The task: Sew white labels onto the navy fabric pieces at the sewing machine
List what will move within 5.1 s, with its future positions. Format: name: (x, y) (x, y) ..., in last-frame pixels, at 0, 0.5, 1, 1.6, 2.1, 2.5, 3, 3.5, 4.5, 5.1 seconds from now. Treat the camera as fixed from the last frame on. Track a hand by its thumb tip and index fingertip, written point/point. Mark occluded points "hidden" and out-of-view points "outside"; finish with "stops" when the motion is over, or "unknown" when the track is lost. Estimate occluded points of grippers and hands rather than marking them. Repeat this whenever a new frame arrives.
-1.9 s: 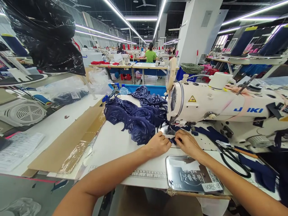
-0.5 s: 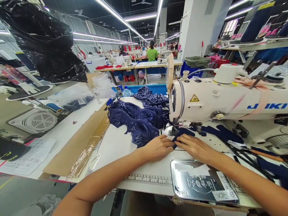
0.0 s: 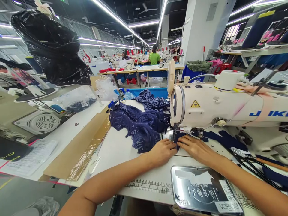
navy lace bra piece: (140, 132) (141, 132) (141, 132) (140, 131) (136, 126) stops
left hand: (174, 152)/(175, 152) (177, 148)/(177, 146) (178, 145)/(178, 144) (176, 144)/(177, 141) (161, 134)/(166, 131) (163, 137)/(169, 133) (169, 143)/(174, 140) (168, 140)/(174, 136) (169, 134)/(172, 131) (169, 133)/(172, 131)
right hand: (185, 147)/(177, 146) (188, 142)/(177, 138) (187, 138)/(177, 136) (186, 138)/(177, 135) (182, 144)/(176, 139) (182, 143)/(176, 140) (182, 144)/(176, 139) (182, 143)/(176, 136) (193, 144)/(186, 146) (188, 145)/(184, 148)

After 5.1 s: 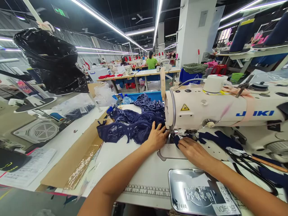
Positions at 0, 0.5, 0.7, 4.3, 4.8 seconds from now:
bundle of navy fabric pieces: (146, 108) (146, 108) (146, 108) (136, 136) (124, 160)
left hand: (166, 137)/(169, 134) (167, 135)/(168, 132) (167, 135)/(169, 132) (124, 138)/(124, 132) (118, 148)/(118, 147)
right hand: (185, 148)/(181, 151) (181, 145)/(177, 147) (181, 145)/(177, 146) unknown

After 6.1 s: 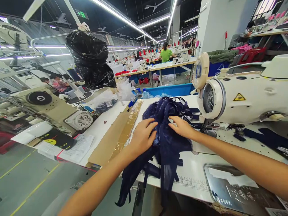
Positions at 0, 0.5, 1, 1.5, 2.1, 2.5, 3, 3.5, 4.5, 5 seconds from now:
bundle of navy fabric pieces: (164, 132) (152, 127) (145, 126) stops
navy lace bra piece: hidden (180, 143) (187, 128) (174, 126) (180, 133) stops
left hand: (154, 132)/(158, 125) (179, 185)/(192, 188) (206, 140)/(195, 144) (189, 135)/(190, 141) (208, 155)/(209, 146) (206, 151)/(206, 150) (207, 152)/(207, 151) (207, 151)/(207, 150) (207, 145)/(207, 142) (207, 141)/(207, 139)

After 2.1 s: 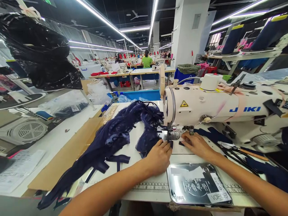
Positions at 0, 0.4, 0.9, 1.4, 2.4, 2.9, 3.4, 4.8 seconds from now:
left hand: (170, 158)/(172, 149) (169, 154)/(170, 154) (170, 156)/(171, 154) (170, 154)/(170, 153) (171, 148)/(172, 145) (171, 145)/(172, 143) (171, 145)/(173, 141) (166, 144)/(170, 141)
right hand: (182, 142)/(181, 141) (181, 142)/(181, 144) (172, 140)/(173, 144) (173, 139)/(174, 144) (182, 140)/(171, 138) (182, 138)/(172, 135) (180, 138)/(171, 135) (177, 141)/(170, 140)

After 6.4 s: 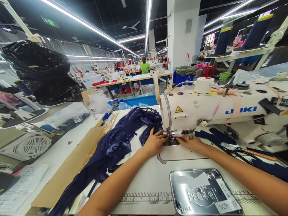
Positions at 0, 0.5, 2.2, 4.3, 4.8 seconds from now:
bundle of navy fabric pieces: (112, 144) (112, 144) (112, 144) (112, 144) (121, 141)
navy lace bra piece: (148, 134) (148, 133) (150, 133) (159, 139) (161, 140)
left hand: (162, 143)/(169, 140) (163, 132)/(162, 135) (164, 143)/(166, 137) (152, 160)/(157, 153) (94, 159)/(102, 152)
right hand: (179, 137)/(177, 140) (196, 137)/(199, 138) unknown

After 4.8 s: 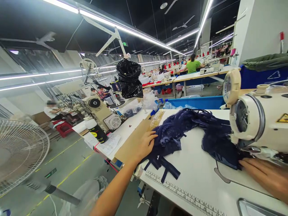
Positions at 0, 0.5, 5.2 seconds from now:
bundle of navy fabric pieces: (173, 132) (179, 133) (174, 132)
left hand: (153, 139)/(158, 136) (171, 145)/(178, 142) (241, 165)/(238, 165)
right hand: (251, 174)/(233, 165) (202, 142)/(198, 142) unknown

